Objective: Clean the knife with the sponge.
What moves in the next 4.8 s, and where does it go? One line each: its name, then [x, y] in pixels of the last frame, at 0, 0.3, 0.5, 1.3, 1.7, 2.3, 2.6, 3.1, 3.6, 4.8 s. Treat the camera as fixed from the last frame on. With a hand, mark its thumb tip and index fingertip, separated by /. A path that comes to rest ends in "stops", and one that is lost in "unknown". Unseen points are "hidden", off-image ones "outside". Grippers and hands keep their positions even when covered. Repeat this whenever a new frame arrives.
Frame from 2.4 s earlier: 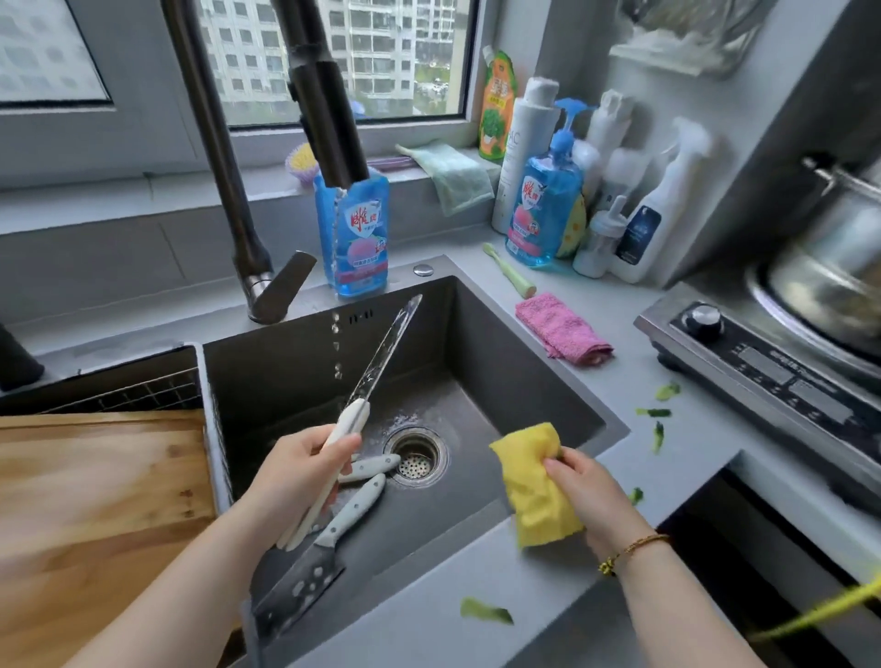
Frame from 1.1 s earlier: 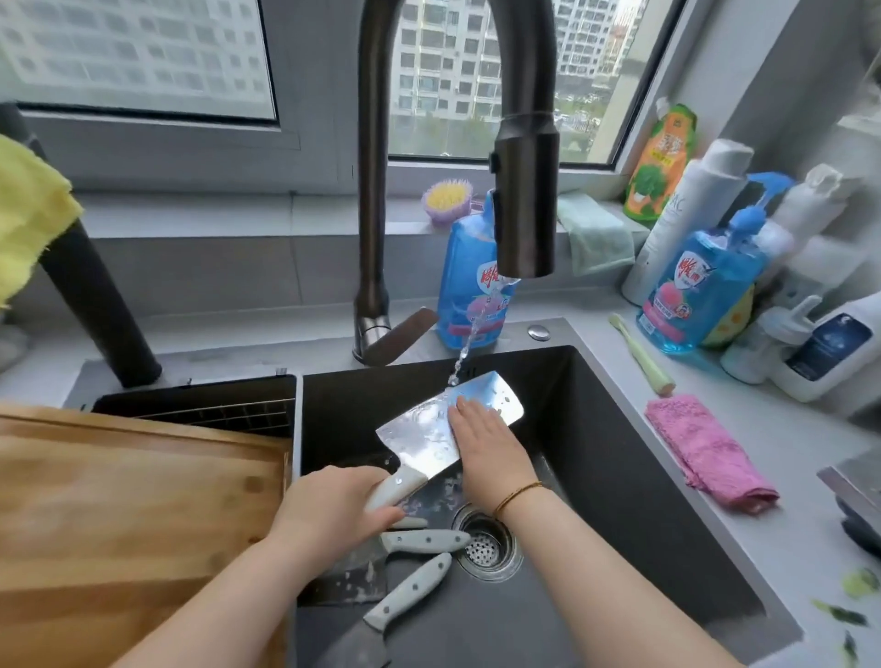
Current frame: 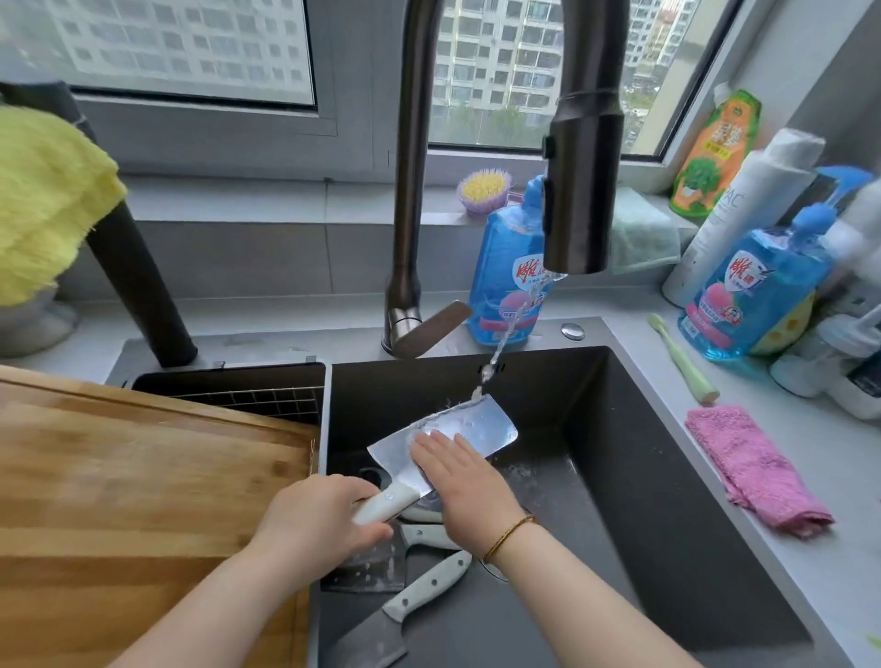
large white-handled cleaver: [424, 455] [439, 465] [475, 476] [503, 455] [501, 437] [512, 460] [499, 459] [458, 449] [446, 443] [272, 420]
left hand: [399, 506]/[395, 488] [419, 519]/[403, 503] [451, 543]/[428, 533] [482, 449]/[493, 457] [448, 448]/[427, 408] [462, 477]/[474, 410] [456, 465]/[472, 401] [412, 425]/[428, 433] [402, 417]/[406, 409] [276, 582]/[283, 570]
right hand: [453, 518]/[428, 460] [501, 464]/[517, 446] [428, 487]/[413, 519] [513, 503]/[530, 499] [509, 471]/[544, 484] [530, 490]/[565, 500] [519, 487]/[550, 497] [484, 484]/[508, 486] [485, 488]/[473, 445] [262, 462]/[246, 482]

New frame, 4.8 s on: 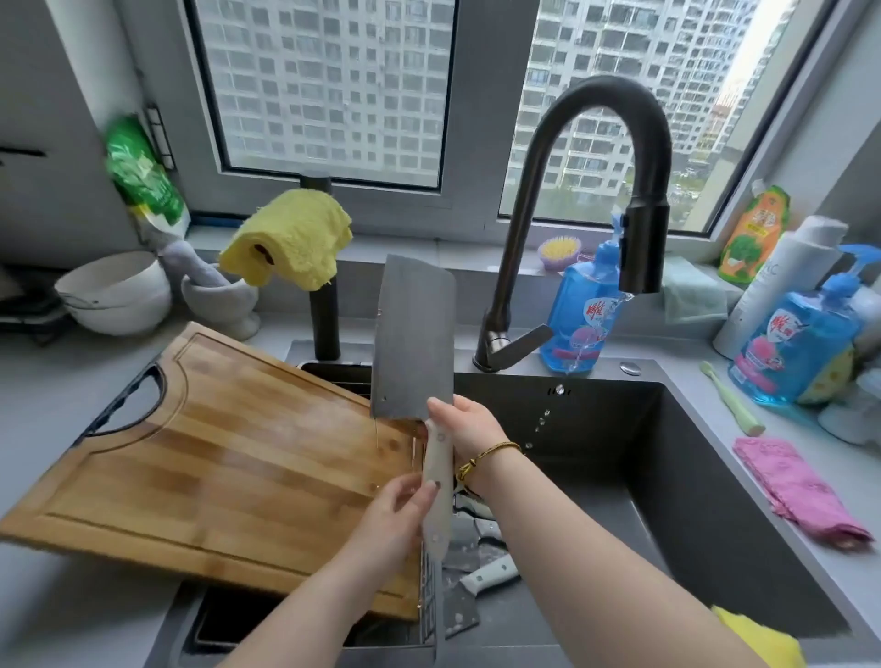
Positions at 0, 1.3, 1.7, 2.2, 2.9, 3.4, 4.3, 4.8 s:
large white-handled cleaver: [424, 383] [385, 481] [393, 495] [396, 502] [385, 494] stops
small white-handled cleaver: [472, 534] [472, 534] [472, 534] [472, 534] [477, 526] [472, 533] [603, 513] [639, 518]
left hand: [435, 473]/[433, 475] [381, 533]/[376, 562] [413, 570]/[379, 562] [392, 507]/[400, 514] [469, 480]/[470, 464] [458, 482]/[466, 476] [603, 548]/[602, 589] [689, 570]/[689, 586]
right hand: [422, 404]/[416, 412] [449, 529]/[421, 524] [460, 536]/[434, 530] [530, 521]/[505, 514] [523, 516]/[519, 512] [511, 534]/[510, 518] [613, 576]/[621, 583] [664, 570]/[666, 579]

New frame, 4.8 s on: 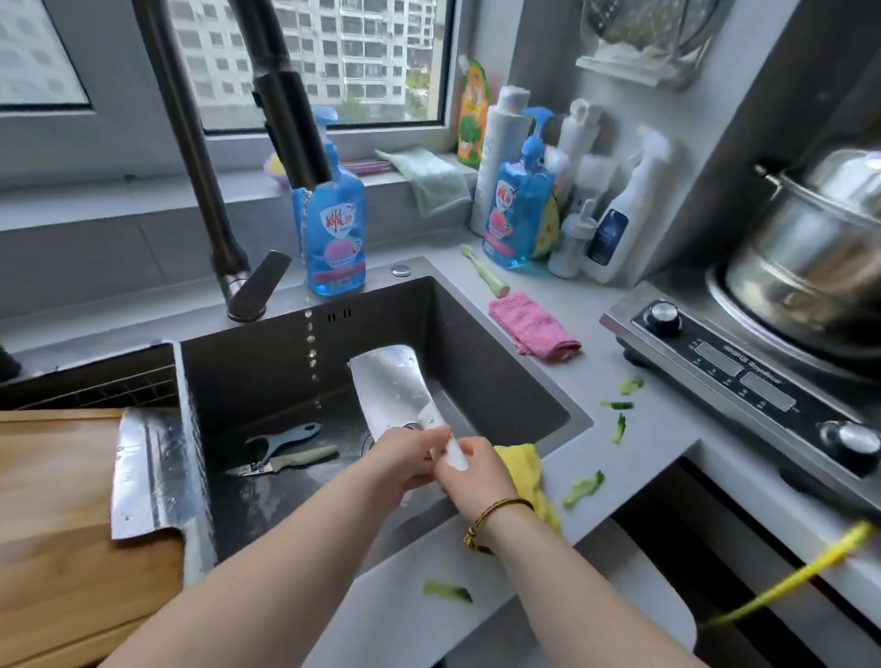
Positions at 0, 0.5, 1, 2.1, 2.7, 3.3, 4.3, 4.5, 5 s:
small white-handled cleaver: [406, 406] [420, 395] [365, 377] [289, 340] [279, 336] [279, 340] [276, 323] [260, 310] [260, 310]
yellow sponge: [523, 485] [512, 494] [505, 459] [336, 361] [321, 383] [321, 378] [364, 345] [326, 368] [329, 372]
left hand: [449, 431]/[452, 444] [429, 436]/[433, 441] [379, 437]/[380, 452] [326, 432]/[317, 437] [320, 431]/[302, 433] [317, 441]/[304, 415] [305, 394]/[314, 412] [294, 380]/[310, 403] [282, 373]/[305, 397]
right hand: [428, 442]/[438, 446] [512, 495]/[556, 467] [502, 458]/[517, 436] [346, 347]/[332, 330] [323, 367]/[315, 362] [324, 365]/[316, 362] [363, 333]/[361, 325] [329, 348]/[326, 342] [330, 351]/[330, 346]

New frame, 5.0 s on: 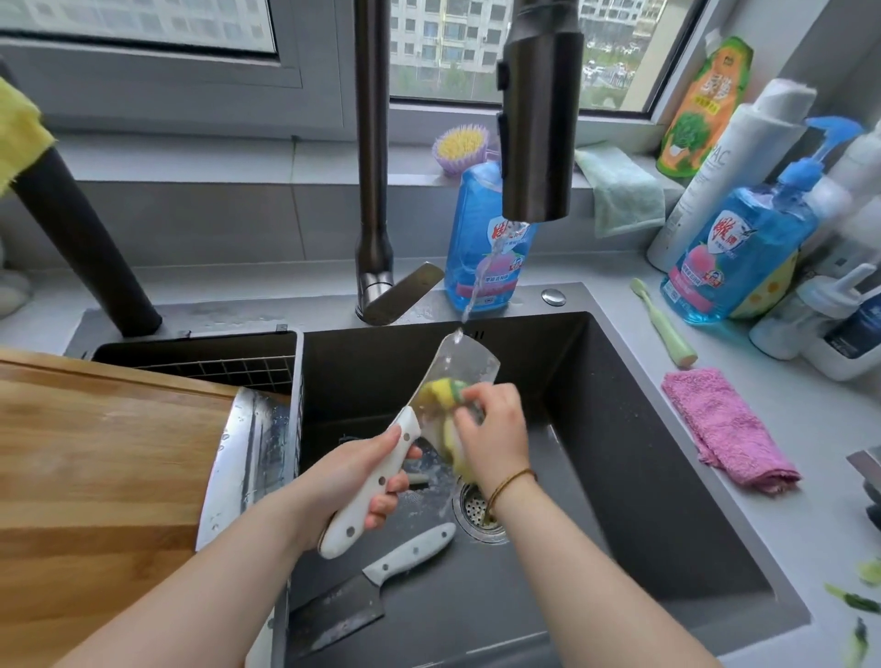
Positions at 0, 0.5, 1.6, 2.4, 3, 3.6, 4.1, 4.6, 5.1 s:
small white-handled cleaver: [427, 413] [436, 444] [421, 418] [433, 434] [428, 425] [446, 499] [435, 457] [414, 408] [410, 414]
yellow sponge: [452, 417] [484, 403] [456, 397] [425, 431] [502, 457] outside [701, 638] stops
left hand: [406, 422]/[425, 459] [412, 450]/[433, 487] [415, 458]/[406, 450] [420, 473]/[416, 442] [416, 465]/[402, 440] [439, 545]/[425, 500] [423, 503]/[408, 453] [404, 450]/[398, 426] [398, 448]/[390, 422]
right hand: [462, 399]/[461, 389] [492, 383]/[494, 376] [467, 403]/[454, 390] [433, 420]/[425, 408] [504, 428]/[491, 433] outside/[717, 646] [519, 514]/[491, 454] [432, 465]/[410, 404] [463, 421]/[437, 367]

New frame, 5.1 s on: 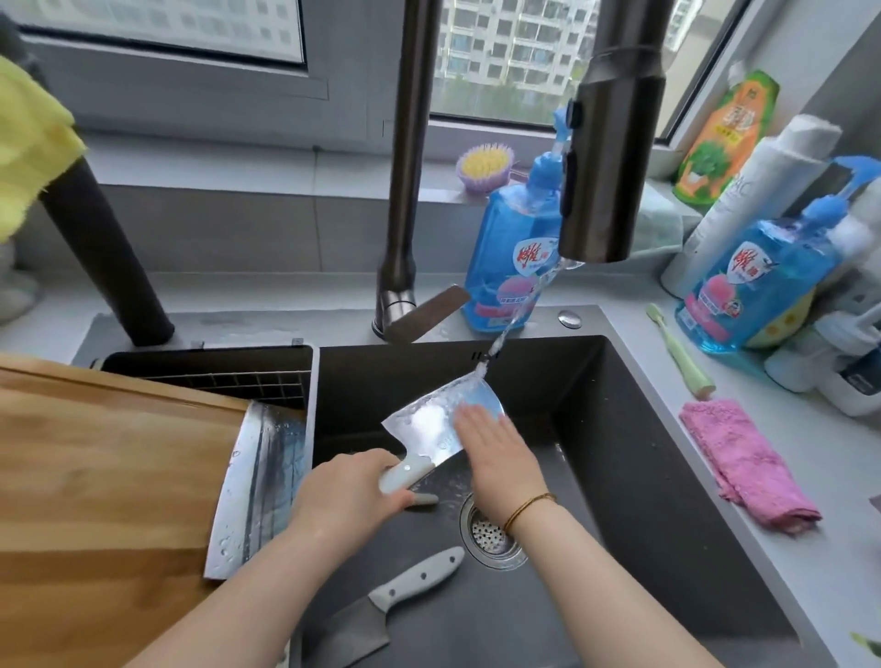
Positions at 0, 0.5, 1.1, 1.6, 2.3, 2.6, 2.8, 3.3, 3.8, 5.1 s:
small white-handled cleaver: [429, 438] [431, 432] [457, 444] [482, 449] [487, 437] [489, 443] [488, 425] [483, 432] [485, 436] [471, 447]
left hand: [417, 474]/[408, 445] [418, 473]/[397, 447] [444, 507]/[423, 495] [455, 433]/[441, 423] [473, 481]/[495, 429] [433, 463]/[445, 392] [478, 477]/[510, 416] [454, 441]/[468, 373] [422, 437]/[416, 364] [447, 457]/[447, 409]
right hand: [481, 446]/[456, 389] [459, 523]/[424, 445] [417, 472]/[399, 490] [469, 497]/[486, 508] [509, 468]/[515, 470] [513, 472]/[526, 474] [507, 457]/[516, 453] [503, 455]/[511, 449] [505, 460]/[516, 455] [482, 480]/[495, 484]

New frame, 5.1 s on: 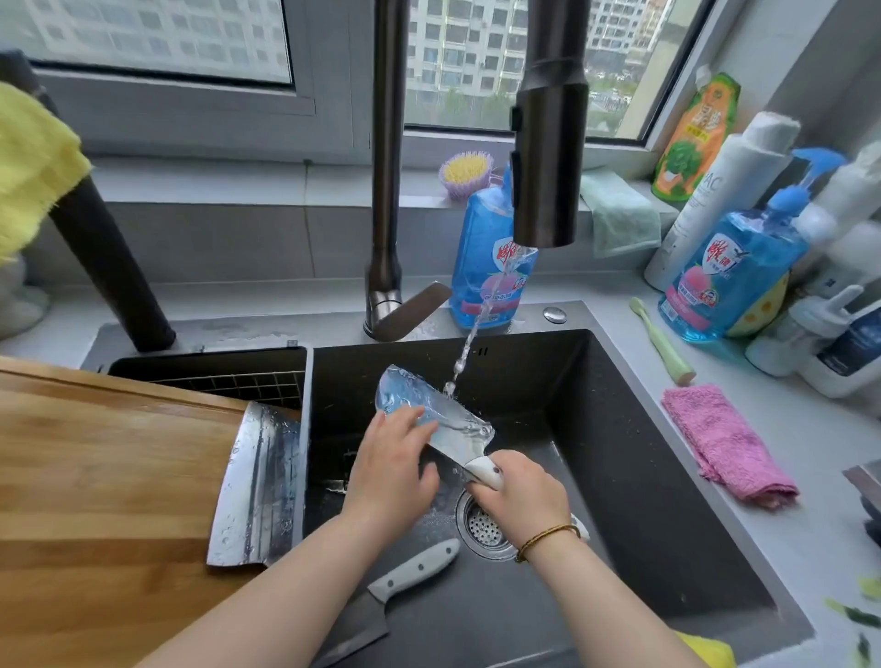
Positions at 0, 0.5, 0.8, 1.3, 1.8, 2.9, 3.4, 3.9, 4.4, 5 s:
small white-handled cleaver: [460, 438] [421, 421] [328, 432] [208, 486] [268, 490] [254, 493] stops
white-handled pointed chef's knife: [373, 596] [373, 596] [373, 596] [373, 596] [373, 596] [370, 596] [382, 597] [440, 522] [539, 493] [565, 488]
left hand: [434, 444]/[434, 400] [428, 520]/[440, 545] [343, 542]/[349, 556] [193, 594]/[163, 622] [250, 571]/[224, 588] [338, 484]/[325, 424] [334, 486]/[311, 422] [338, 481]/[325, 430] [487, 548]/[488, 537] [539, 525]/[545, 548]
right hand: [468, 466]/[482, 470] [414, 469]/[412, 494] [306, 469]/[274, 518] [285, 546]/[277, 551] [279, 582]/[278, 533] [415, 559]/[409, 540] [412, 559]/[397, 541] [493, 504]/[478, 475] [506, 528]/[499, 547] [529, 524]/[513, 519]

